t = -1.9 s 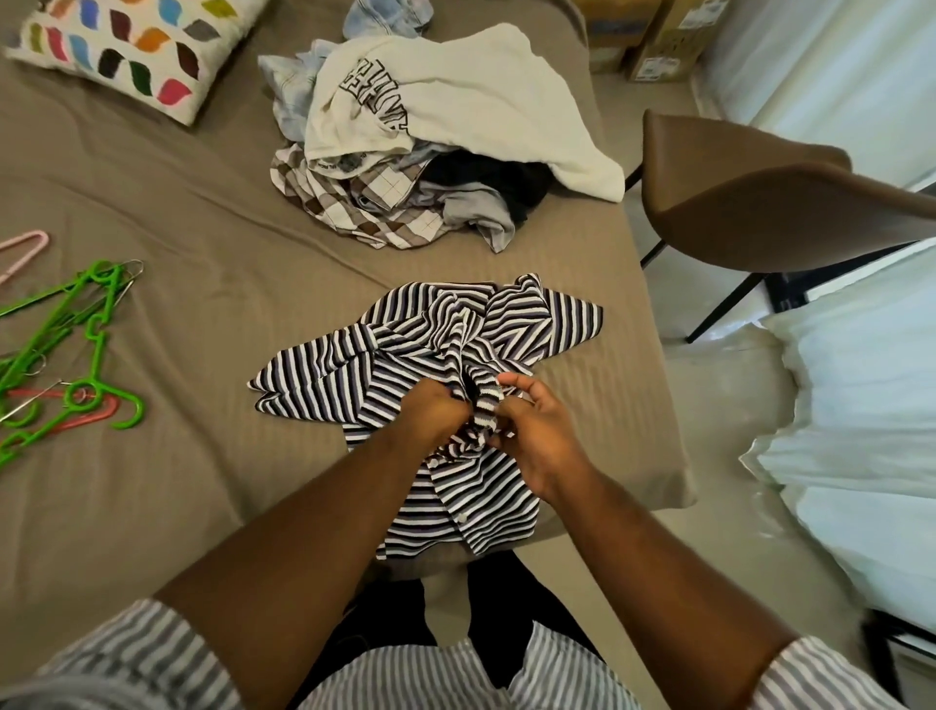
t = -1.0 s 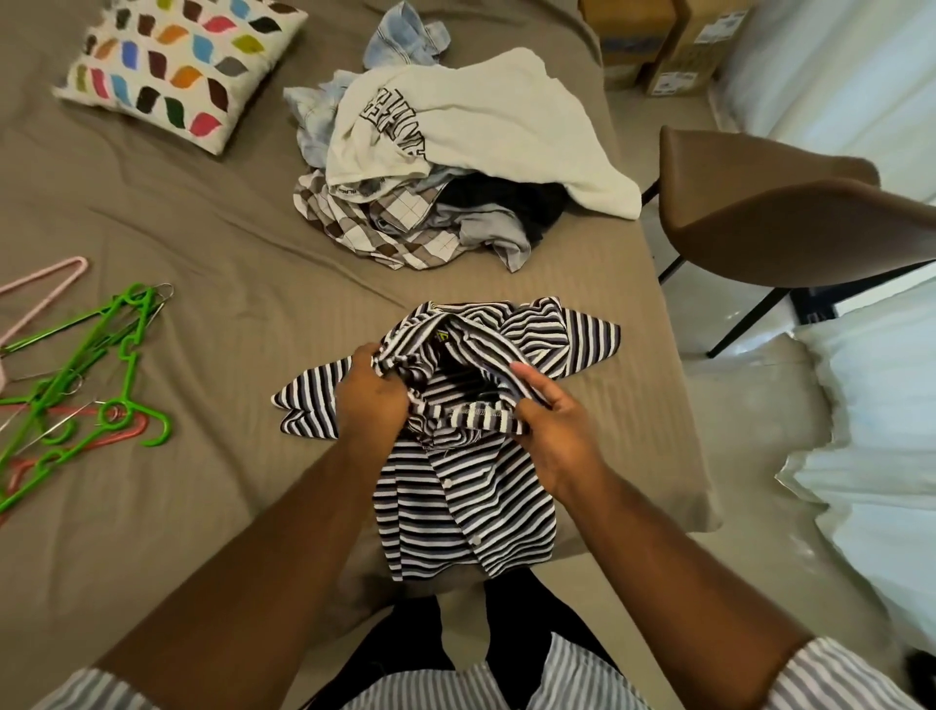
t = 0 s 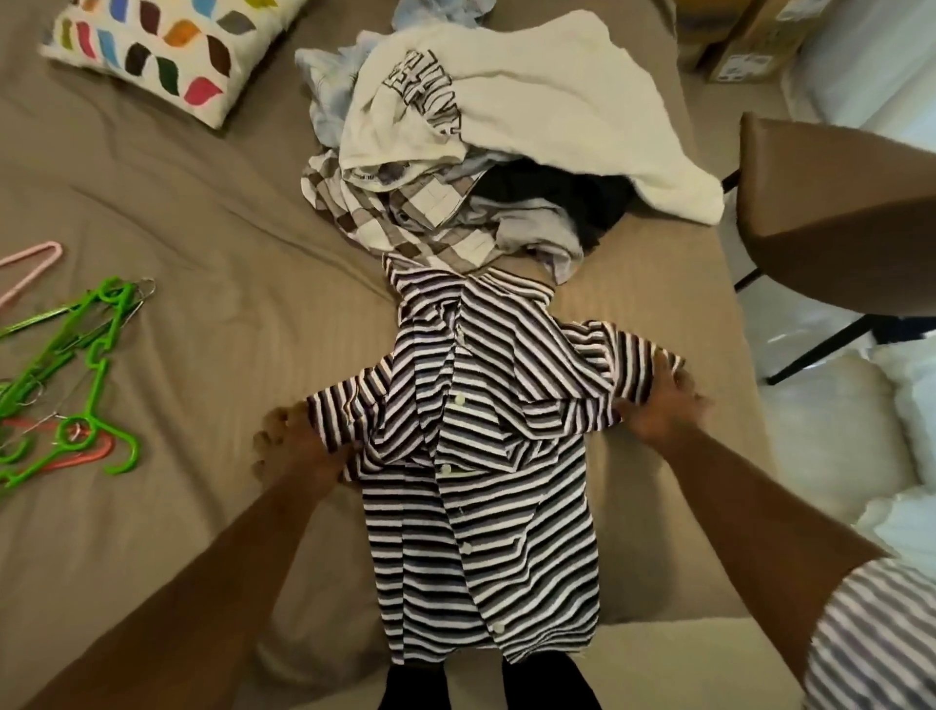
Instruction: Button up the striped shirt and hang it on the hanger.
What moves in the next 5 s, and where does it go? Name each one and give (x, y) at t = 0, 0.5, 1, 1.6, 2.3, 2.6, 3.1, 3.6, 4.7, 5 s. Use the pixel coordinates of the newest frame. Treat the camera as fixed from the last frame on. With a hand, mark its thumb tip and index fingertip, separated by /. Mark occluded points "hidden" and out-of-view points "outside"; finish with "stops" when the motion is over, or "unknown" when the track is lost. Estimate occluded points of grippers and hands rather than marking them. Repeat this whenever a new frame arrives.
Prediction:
black and white striped shirt: (475, 461) (468, 444) (486, 446) (486, 446) (486, 446) (486, 446) (486, 446) (481, 449) (467, 463) (463, 455)
green plastic hanger: (80, 388) (80, 388) (32, 427) (269, 357) (537, 300) (556, 301) (574, 275) (633, 254) (461, 180) (426, 240)
left hand: (358, 442)/(305, 417) (224, 435)/(213, 410) (140, 476)/(131, 472) (323, 483)/(343, 466) (502, 289)/(520, 323) (531, 292)/(551, 321) (486, 214)/(501, 259) (408, 319)/(418, 304) (376, 366)/(377, 322) (370, 337)/(376, 300)
right hand: (618, 402)/(658, 360) (615, 347)/(650, 312) (235, 519)/(240, 490) (285, 414)/(278, 398) (588, 332)/(589, 319) (637, 299)/(612, 307) (692, 319)/(679, 317) (714, 330)/(709, 301) (590, 185)/(545, 180) (534, 158)/(509, 217)

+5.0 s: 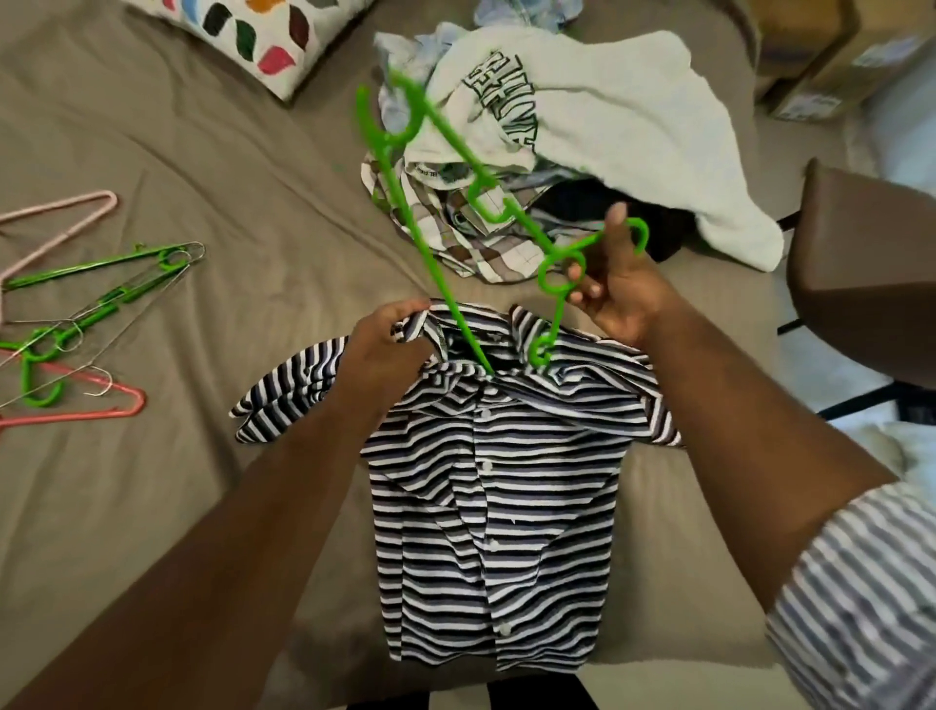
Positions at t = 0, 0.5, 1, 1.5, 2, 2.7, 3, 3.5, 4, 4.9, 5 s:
black and white striped shirt: (491, 471) (495, 468) (496, 458) (490, 450) (505, 463) outside hidden hidden hidden hidden hidden
green plastic hanger: (490, 256) (513, 312) (569, 307) (503, 319) (559, 258) hidden hidden hidden hidden hidden hidden
left hand: (420, 344)/(430, 307) (420, 310)/(425, 282) (370, 296)/(403, 260) (426, 281)/(446, 233) (538, 252)/(507, 176) unknown
right hand: (622, 198)/(578, 247) (577, 228)/(598, 254) (582, 285)/(619, 300) (483, 291)/(511, 292) (581, 120)/(573, 171) unknown

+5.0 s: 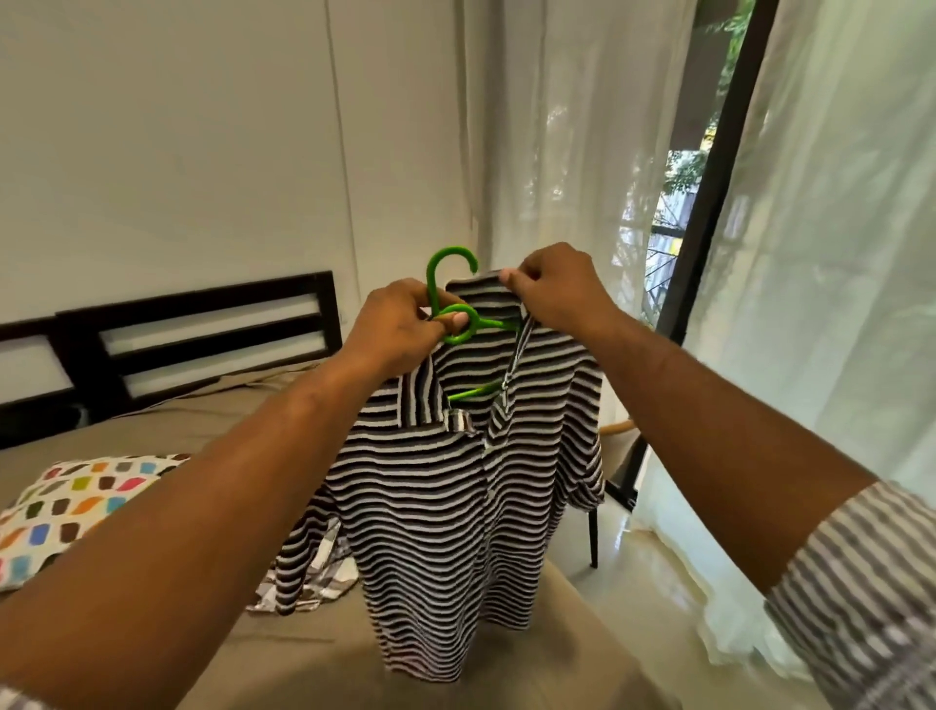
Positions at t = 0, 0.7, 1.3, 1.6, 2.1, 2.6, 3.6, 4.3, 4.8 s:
black and white striped shirt: (453, 476) (515, 450) (824, 486) outside outside outside hidden hidden hidden
green plastic hanger: (458, 340) (555, 292) (869, 318) outside outside outside hidden hidden hidden
left hand: (466, 314)/(460, 305) (579, 260)/(574, 252) (932, 286)/(911, 291) outside outside unknown
right hand: (507, 270)/(519, 294) (654, 311)/(652, 314) outside outside outside unknown

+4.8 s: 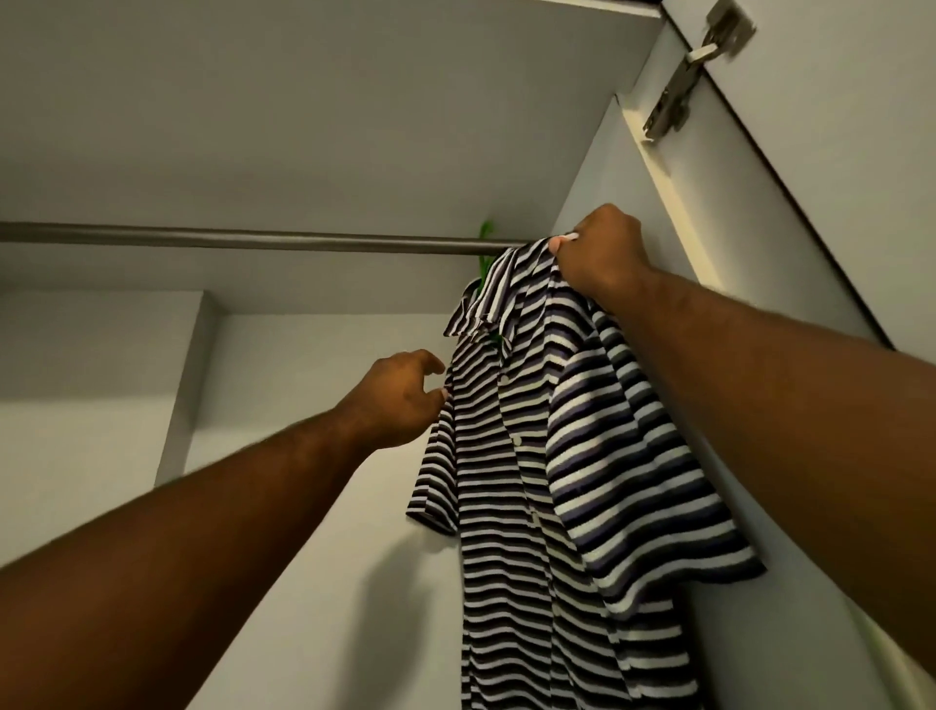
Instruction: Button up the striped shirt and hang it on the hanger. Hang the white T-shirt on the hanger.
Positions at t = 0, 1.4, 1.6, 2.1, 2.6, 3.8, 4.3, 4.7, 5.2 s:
black and white striped shirt: (548, 476) (592, 577) (585, 595) (585, 595) hidden hidden hidden hidden hidden
green plastic hanger: (487, 271) (447, 287) (447, 287) hidden hidden hidden hidden hidden hidden
left hand: (449, 385)/(440, 358) (390, 476)/(385, 428) (390, 533)/(385, 470) outside unknown
right hand: (557, 232)/(573, 235) (509, 292)/(544, 209) (490, 385)/(512, 305) outside unknown

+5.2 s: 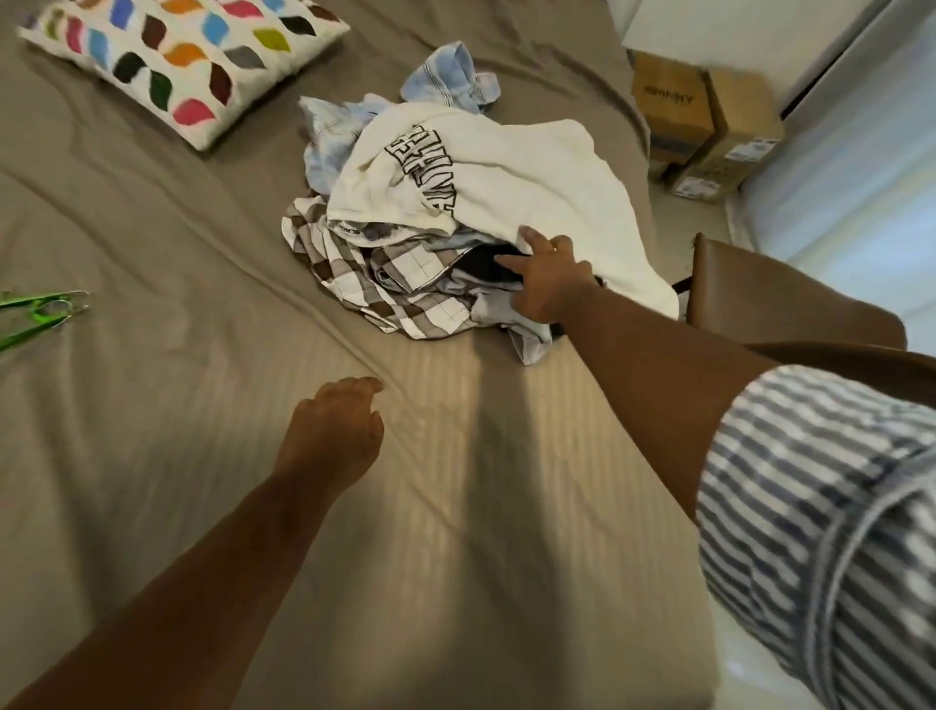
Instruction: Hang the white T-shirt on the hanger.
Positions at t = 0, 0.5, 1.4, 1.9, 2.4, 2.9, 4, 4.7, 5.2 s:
white PANTHER T-shirt: (505, 183) (480, 165) (668, 402) (656, 624) (658, 657) outside outside outside outside
left hand: (373, 412)/(376, 384) (376, 416)/(382, 386) (608, 364)/(637, 354) outside/(867, 582) outside unknown
right hand: (519, 297)/(502, 252) (558, 158)/(551, 157) outside outside/(739, 580) outside unknown

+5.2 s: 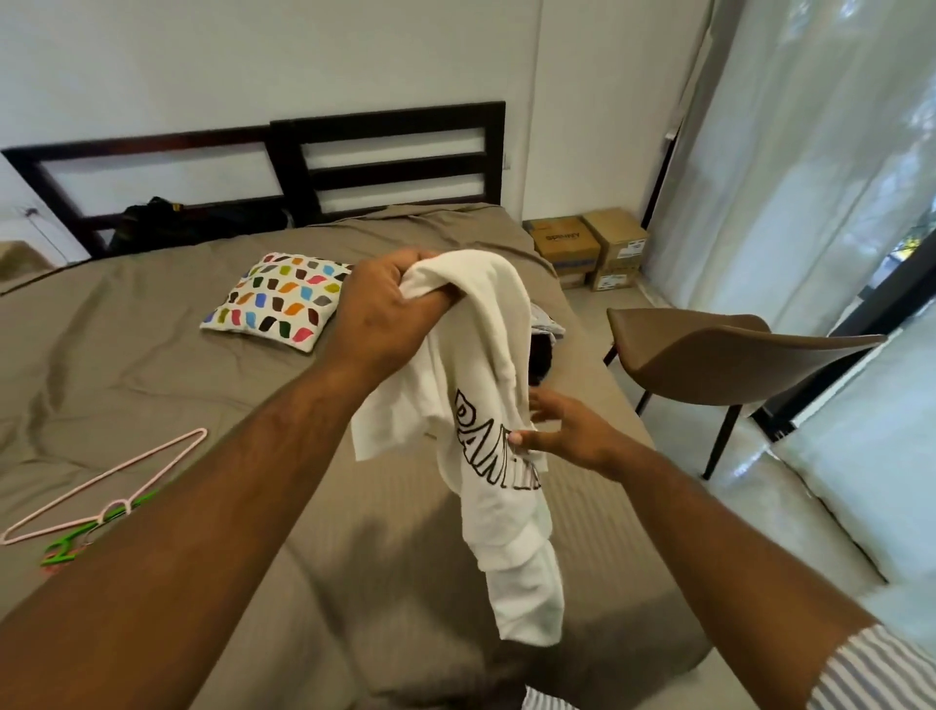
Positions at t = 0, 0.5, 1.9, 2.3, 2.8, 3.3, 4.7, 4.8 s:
white PANTHER T-shirt: (475, 417) (417, 410) (446, 461) (461, 496) (460, 493) (448, 497) stops
red plastic hanger: (155, 578) (155, 578) (155, 578) (155, 578) (155, 578) (155, 578) (156, 505) (187, 503)
left hand: (461, 278)/(456, 262) (312, 262)/(285, 244) (306, 332)/(300, 330) (345, 523)/(323, 526) (353, 578)/(336, 589) (299, 588)/(300, 589) (218, 486)/(242, 469) (243, 490)/(272, 467)
right hand: (508, 439)/(507, 403) (559, 334)/(550, 341) (518, 314)/(528, 318) (548, 464)/(554, 459) (560, 517)/(575, 524) (446, 506)/(442, 501) (347, 514)/(340, 520) (354, 508)/(348, 513)

